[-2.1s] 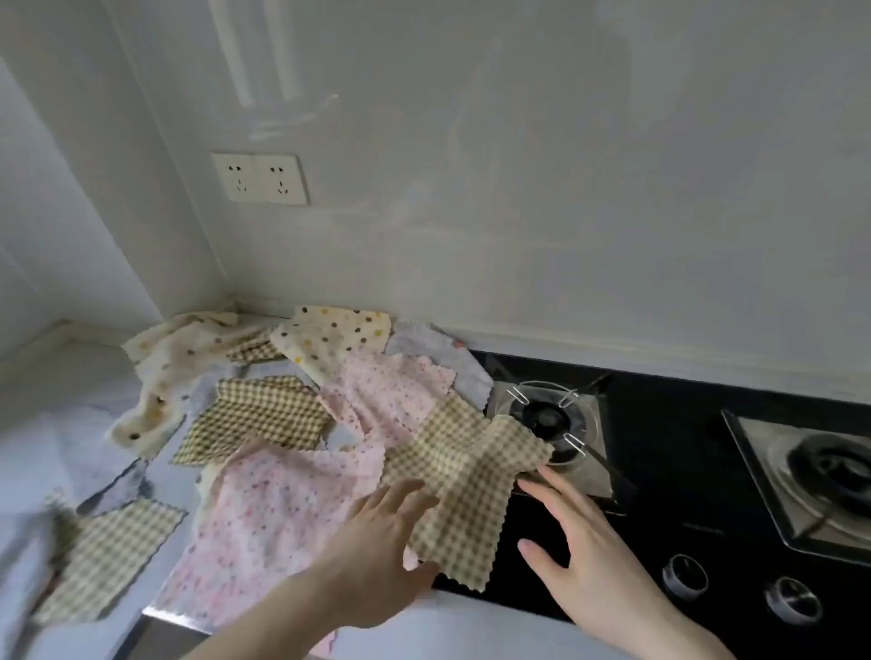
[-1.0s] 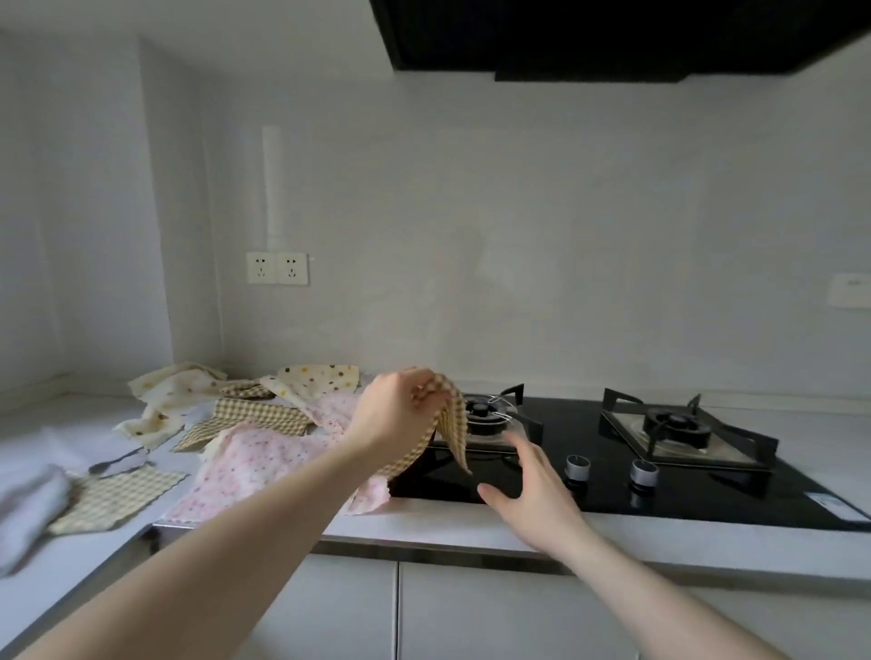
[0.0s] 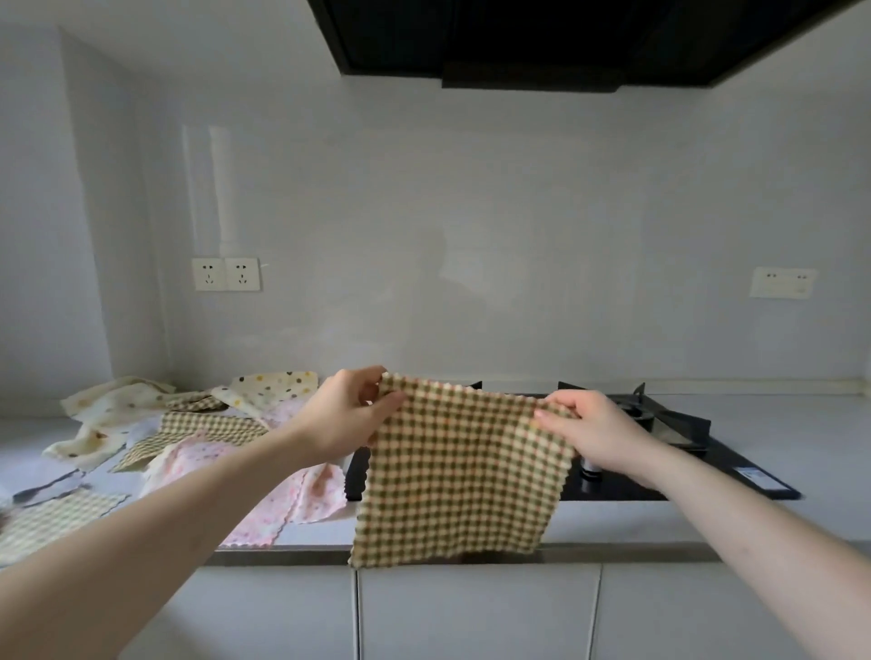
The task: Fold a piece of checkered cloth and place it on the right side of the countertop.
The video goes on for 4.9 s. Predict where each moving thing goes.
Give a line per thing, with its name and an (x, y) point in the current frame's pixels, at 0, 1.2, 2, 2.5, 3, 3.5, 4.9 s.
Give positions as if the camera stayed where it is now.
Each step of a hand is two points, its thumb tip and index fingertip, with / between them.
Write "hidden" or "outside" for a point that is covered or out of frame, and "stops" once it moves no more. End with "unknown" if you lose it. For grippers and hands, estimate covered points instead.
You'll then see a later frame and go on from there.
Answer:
green and cream checkered cloth: (460, 469) (462, 485) (469, 493) (465, 498) (477, 494) (440, 500) (442, 488)
left hand: (399, 392)/(379, 410) (391, 470)/(403, 468) (419, 480)/(405, 453) (408, 486)/(406, 484) (407, 485)/(406, 483) (401, 484)/(406, 484) (409, 478)/(417, 470)
right hand: (534, 412)/(540, 432) (526, 482)/(520, 483) (526, 481)/(538, 478) (526, 490)/(533, 493) (524, 445)/(527, 449) (428, 461)/(430, 461) (473, 485)/(465, 472)

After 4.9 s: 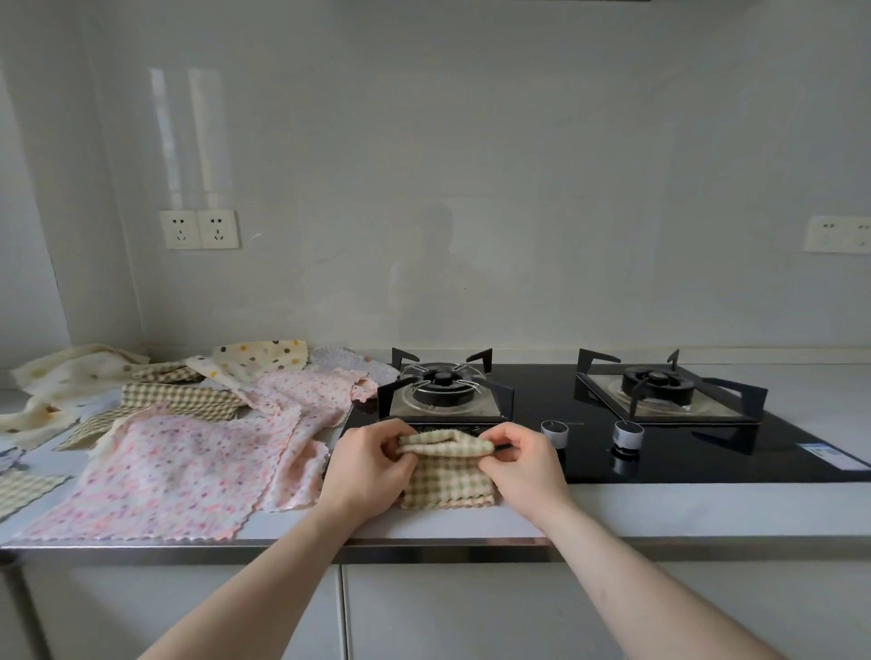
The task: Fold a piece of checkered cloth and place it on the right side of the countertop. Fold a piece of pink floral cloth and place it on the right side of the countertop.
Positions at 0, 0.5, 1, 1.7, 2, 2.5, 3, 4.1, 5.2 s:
green and cream checkered cloth: (446, 468) (447, 453) (447, 453) (446, 445) (449, 445) (729, 323) (824, 319) outside hidden
left hand: (406, 456)/(416, 446) (413, 461)/(423, 441) (425, 436)/(398, 461) (417, 447)/(413, 432) (415, 442)/(406, 446) (664, 319)/(664, 325) (774, 291)/(766, 306) (783, 337)/(794, 343) (395, 421)/(404, 422)
right hand: (485, 464)/(475, 449) (479, 461)/(468, 451) (470, 455)/(484, 464) (471, 453)/(475, 456) (474, 458)/(480, 460) (776, 326)/(781, 336) outside outside (580, 365)/(551, 353)

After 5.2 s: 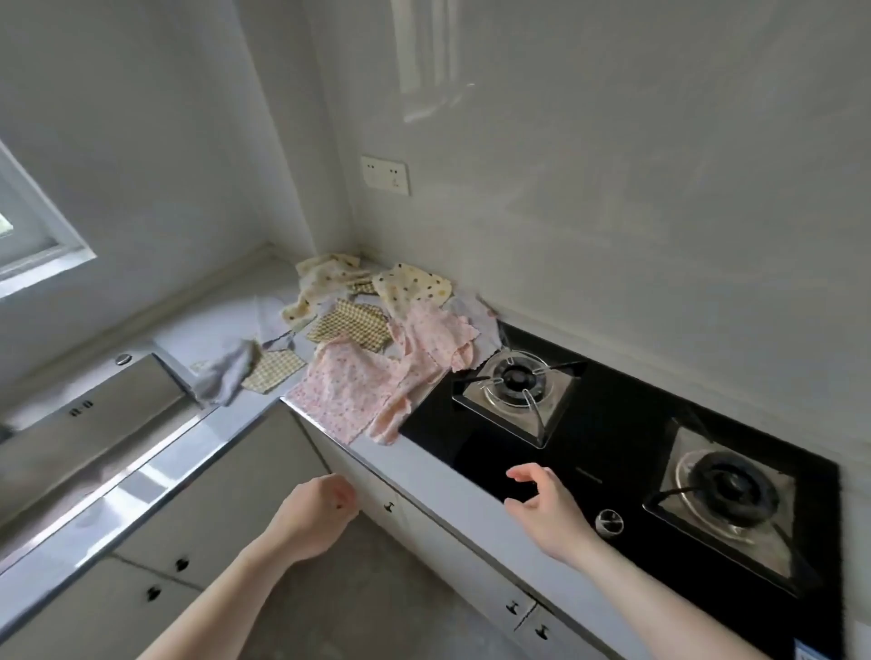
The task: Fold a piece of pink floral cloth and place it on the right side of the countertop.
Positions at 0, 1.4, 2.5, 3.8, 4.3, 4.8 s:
pink floral cloth: (343, 386) (343, 386) (339, 396) (293, 424) (331, 489) (376, 500)
left hand: (352, 505)/(357, 506) (326, 400)/(318, 400) (315, 425)/(316, 413) (272, 384)/(280, 388) (335, 459)/(326, 454) (343, 474)/(342, 455)
right hand: (511, 502)/(508, 475) (381, 423)/(387, 410) (378, 426)/(383, 409) (269, 477)/(296, 445) (310, 505)/(336, 494) (423, 490)/(410, 492)

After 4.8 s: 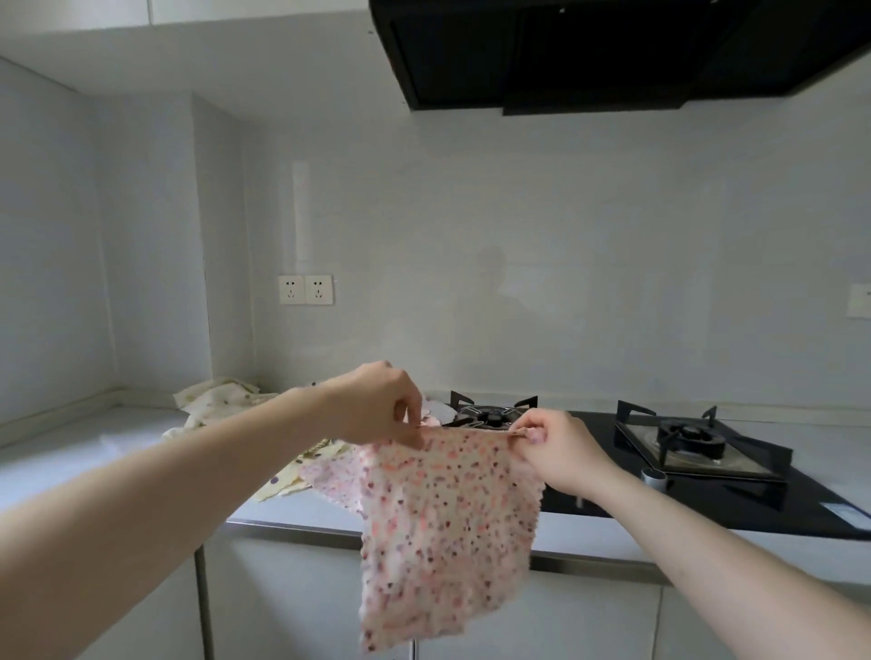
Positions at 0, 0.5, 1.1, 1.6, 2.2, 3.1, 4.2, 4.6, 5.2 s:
pink floral cloth: (446, 524) (462, 503) (471, 488) (476, 503) (472, 506) (472, 505) (455, 499) (441, 510) (444, 499)
left hand: (430, 438)/(415, 426) (408, 414)/(411, 419) (418, 437)/(422, 434) (420, 499)/(424, 489) (420, 479)/(421, 477) (411, 475)/(414, 469) (413, 469)/(414, 478) (406, 465)/(411, 480) (418, 472)/(414, 482)
right hand: (522, 435)/(509, 444) (523, 432)/(515, 435) (529, 446)/(521, 446) (541, 512)/(528, 512) (533, 490)/(534, 479) (531, 484)/(534, 487) (478, 446)/(483, 431) (424, 462)/(432, 449) (467, 468)/(478, 453)

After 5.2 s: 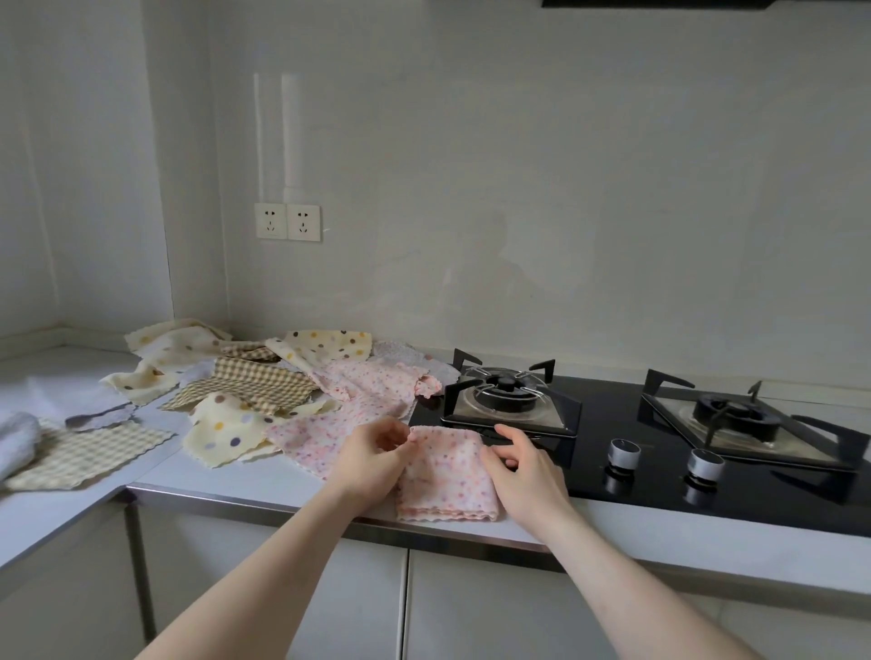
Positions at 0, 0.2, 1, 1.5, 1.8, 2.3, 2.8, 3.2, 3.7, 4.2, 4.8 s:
pink floral cloth: (446, 475) (446, 477) (448, 467) (447, 468) (453, 467) (448, 466) (449, 469) (447, 462) (475, 443) outside outside
left hand: (417, 441)/(411, 454) (414, 448)/(415, 452) (416, 449)/(428, 441) (412, 458)/(413, 474) (435, 452)/(404, 473) (422, 452)/(418, 456) (422, 455)/(417, 456) (423, 445)/(416, 448) (442, 450)/(438, 444) (786, 291)/(779, 299) (857, 319)/(854, 317)
right hand: (480, 440)/(493, 422) (476, 447)/(487, 422) (490, 463)/(475, 458) (494, 465)/(486, 481) (484, 459)/(493, 484) (466, 461)/(476, 455) (476, 466)/(478, 459) (475, 467)/(476, 464) (503, 454)/(503, 454) outside outside

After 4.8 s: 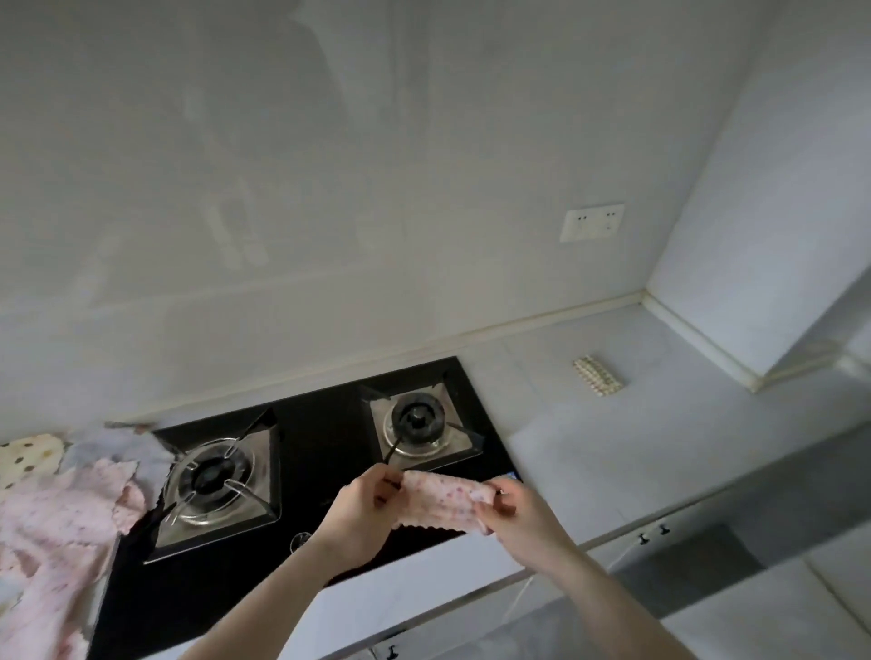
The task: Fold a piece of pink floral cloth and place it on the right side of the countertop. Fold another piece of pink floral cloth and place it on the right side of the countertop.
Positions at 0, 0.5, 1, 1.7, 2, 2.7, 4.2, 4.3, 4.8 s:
pink floral cloth: (442, 502) (583, 411) (614, 402) (617, 405) (617, 405) hidden hidden hidden hidden
pink floral cloth: (38, 606) (38, 606) (38, 606) (38, 606) (38, 606) (38, 606) (61, 634) (61, 632) outside
left hand: (401, 495)/(406, 482) (476, 410)/(481, 406) (482, 409)/(482, 404) (469, 448)/(466, 440) (369, 535)/(369, 526) outside outside outside outside
right hand: (472, 502)/(475, 499) (593, 426)/(594, 430) (637, 408)/(637, 412) (564, 430)/(551, 411) (446, 471)/(427, 449) (195, 643)/(159, 633) outside outside outside

